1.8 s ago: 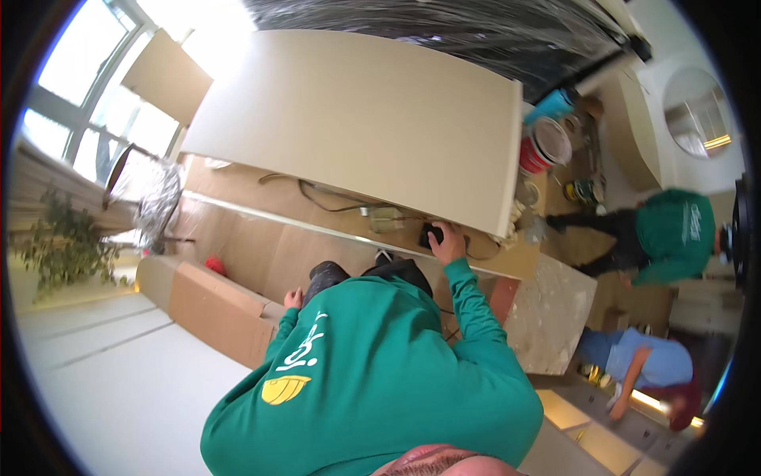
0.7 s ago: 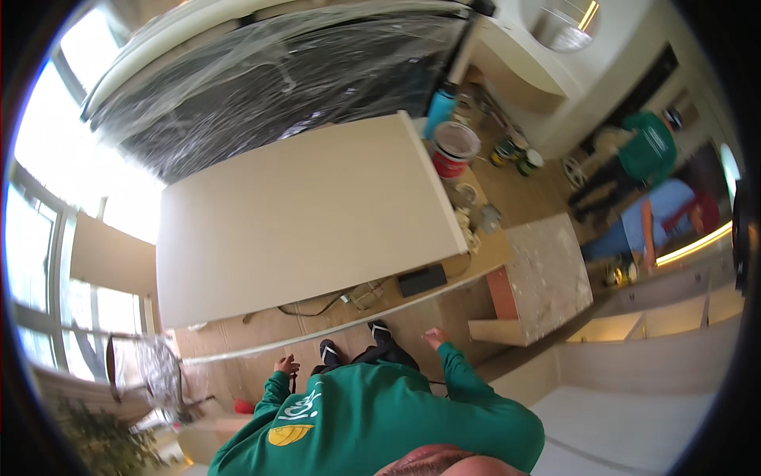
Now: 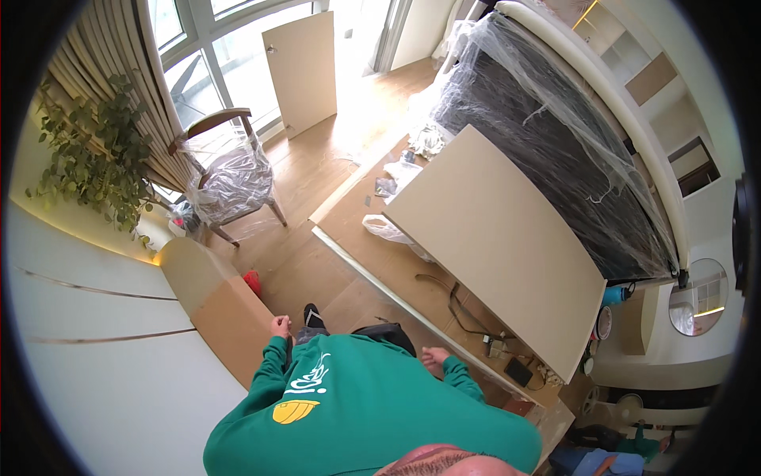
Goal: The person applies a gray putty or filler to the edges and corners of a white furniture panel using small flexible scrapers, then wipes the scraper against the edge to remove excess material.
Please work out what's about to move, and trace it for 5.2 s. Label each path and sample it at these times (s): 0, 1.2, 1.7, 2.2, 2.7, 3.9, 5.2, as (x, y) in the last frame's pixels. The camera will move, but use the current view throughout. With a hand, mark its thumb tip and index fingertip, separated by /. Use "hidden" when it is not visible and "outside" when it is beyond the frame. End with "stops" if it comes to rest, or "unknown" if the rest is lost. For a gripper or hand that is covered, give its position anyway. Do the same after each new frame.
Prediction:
white printed plastic bag: (390, 226) (394, 189) (373, 178) (392, 182) (393, 192) (380, 147) (383, 151)
left hand: (287, 312)/(287, 315) (393, 188)/(404, 179) (369, 170)/(366, 173) (412, 151)/(412, 162) (408, 156)/(408, 166) (394, 137)/(395, 145) (415, 129)/(422, 140)
right hand: (420, 347)/(419, 353) (361, 223)/(381, 228) (344, 198)/(356, 193) (374, 211)/(405, 232) (385, 227)/(403, 241) unknown

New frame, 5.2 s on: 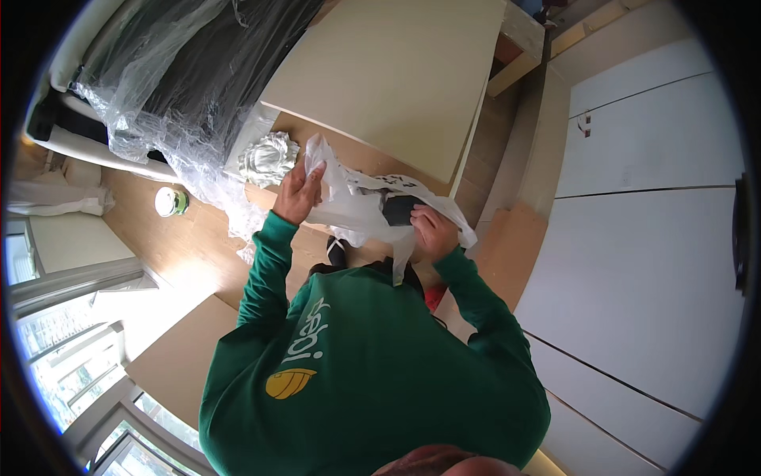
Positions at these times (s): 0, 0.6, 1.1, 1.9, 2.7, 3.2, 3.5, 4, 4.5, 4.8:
white printed plastic bag: (371, 202) (327, 170) stops
blue-gray flexible scraper: (401, 211) (460, 202) (499, 249) (584, 191) (565, 60) (584, 36) (574, 25) (574, 12) stops
blue-gray flexible scraper: (403, 211) (463, 203) (501, 249) (609, 223) (591, 103) (593, 39) (581, 24) (580, 9) stops
left hand: (323, 168)/(325, 156) (319, 164)/(307, 142) (491, 227)/(482, 212) (564, 159)/(581, 185) (548, 44)/(564, 67) (568, 20)/(578, 30) (563, 11)/(568, 20) (563, 1)/(571, 11) stops
right hand: (415, 220)/(415, 216) (469, 211)/(464, 196) (482, 276)/(503, 222) (597, 231)/(592, 209) (589, 118)/(587, 111) (583, 37)/(587, 33) (571, 24)/(577, 22) (572, 7)/(577, 9) (568, 1)/outside (570, 3)/(576, 2)

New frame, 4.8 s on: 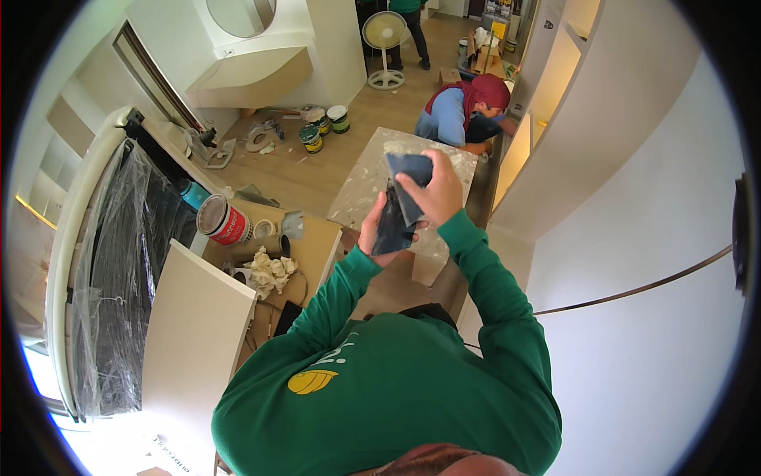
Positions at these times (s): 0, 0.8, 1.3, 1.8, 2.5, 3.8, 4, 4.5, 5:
blue-gray flexible scraper: (391, 226) (391, 223) (392, 233) (391, 248) (381, 245) (396, 249) (394, 250) (396, 258) (387, 255)
blue-gray flexible scraper: (409, 182) (415, 180) (408, 193) (401, 216) (395, 237) (414, 215) (410, 214) (406, 226) (401, 235)
left hand: (378, 192)/(409, 193) (380, 183)/(419, 193) (391, 207)/(410, 210) (395, 221)/(412, 230) (386, 219)/(404, 222) (402, 217)/(422, 229) (404, 216)/(423, 232) (400, 221)/(421, 238) (389, 220)/(410, 230)
right hand: (401, 179)/(424, 156) (405, 177)/(430, 156) (401, 190)/(424, 169) (393, 214)/(413, 190) (387, 238)/(403, 210) (405, 215)/(423, 195) (405, 210)/(426, 188) (401, 224)/(418, 202) (394, 235)/(411, 215)

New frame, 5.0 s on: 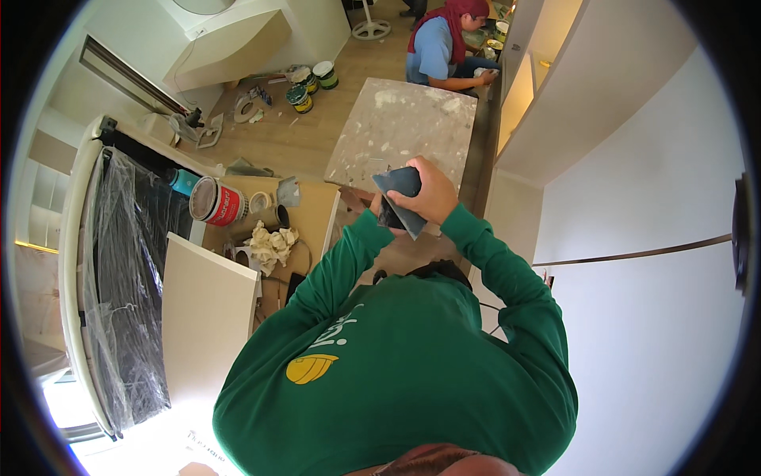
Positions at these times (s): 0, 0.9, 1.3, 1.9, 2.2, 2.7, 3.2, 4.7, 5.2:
blue-gray flexible scraper: (389, 214) (380, 189) (369, 183) (380, 193) (366, 176) (370, 174) (366, 172) (382, 202) (367, 200)
blue-gray flexible scraper: (400, 194) (400, 212) (402, 217) (405, 173) (399, 197) (408, 202) (411, 203) (422, 171) (407, 205)
left hand: (387, 176)/(410, 185) (368, 178)/(398, 187) (345, 169)/(376, 179) (341, 148)/(394, 150) (336, 149)/(373, 145) (335, 154)/(365, 143) (326, 157)/(368, 140) (341, 149)/(398, 169) (334, 155)/(389, 166)
right hand: (392, 195)/(408, 171) (393, 216)/(408, 188) (394, 218)/(409, 195) (398, 175)/(415, 147) (391, 197)/(408, 168) (400, 202)/(423, 172) (401, 202)/(422, 174) (414, 175)/(431, 141) (400, 212)/(412, 179)

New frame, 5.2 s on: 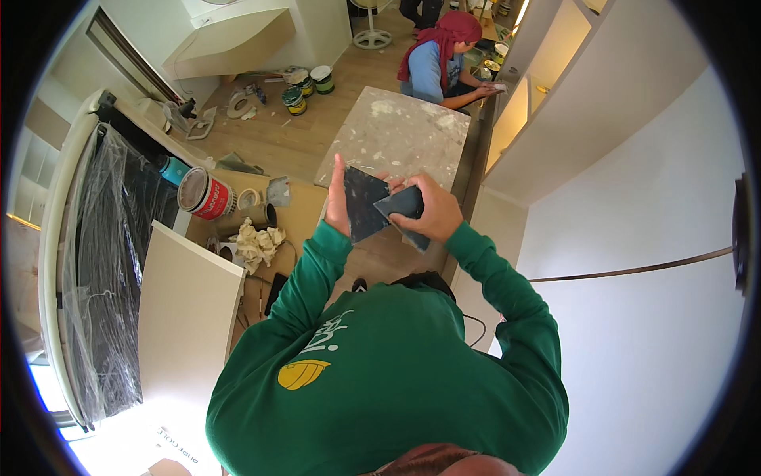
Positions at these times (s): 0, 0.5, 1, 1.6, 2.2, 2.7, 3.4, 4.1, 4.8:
blue-gray flexible scraper: (364, 203) (369, 208) (384, 214) (385, 213) (387, 216) (386, 217) (383, 190) (389, 194) (364, 169)
blue-gray flexible scraper: (403, 212) (434, 209) (439, 181) (421, 171) (420, 185) (420, 197) (432, 196) (418, 193) (437, 156)
left hand: (337, 156)/(387, 173) (348, 170)/(377, 185) (380, 195)/(380, 191) (374, 188)/(377, 188) (377, 188)/(379, 188) (380, 190)/(381, 190) (371, 167)/(372, 169) (374, 173)/(376, 174) (344, 161)/(350, 158)
right hand: (396, 218)/(410, 187) (426, 196)/(439, 184) (429, 175)/(452, 150) (412, 167)/(432, 136) (413, 187)/(429, 154) (415, 200)/(429, 168) (421, 196)/(439, 169) (411, 195)/(421, 169) (454, 147)/(447, 140)

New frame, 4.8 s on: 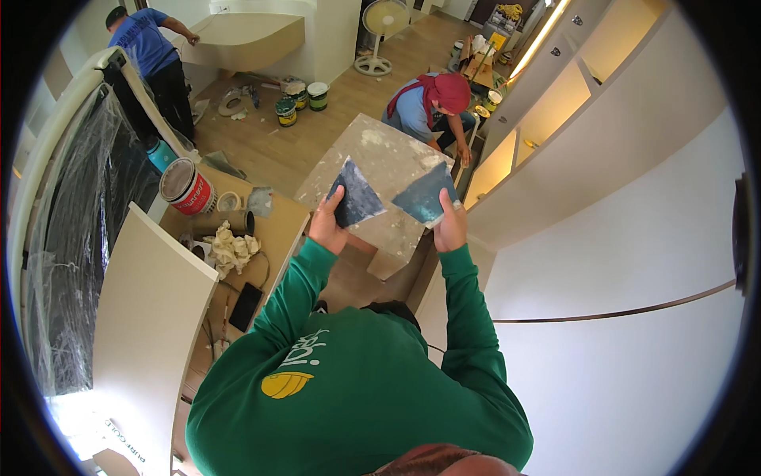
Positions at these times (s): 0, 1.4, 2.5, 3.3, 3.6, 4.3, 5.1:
blue-gray flexible scraper: (356, 196) (379, 203) (394, 201) (397, 178) (413, 197) (372, 202) (337, 215)
blue-gray flexible scraper: (426, 196) (426, 202) (419, 229) (441, 229) (447, 226) (447, 181) (391, 214)
left hand: (338, 186)/(343, 184) (363, 188)/(363, 187) (383, 183)/(382, 185) (387, 159)/(385, 163) (409, 177)/(402, 179) (370, 176)/(363, 185) (323, 197)/(328, 200)
right hand: (444, 191)/(438, 182) (427, 214)/(427, 188) (420, 234)/(417, 208) (419, 229)/(414, 235) (415, 229)/(418, 236) (463, 171)/(459, 168) (401, 225)/(392, 213)

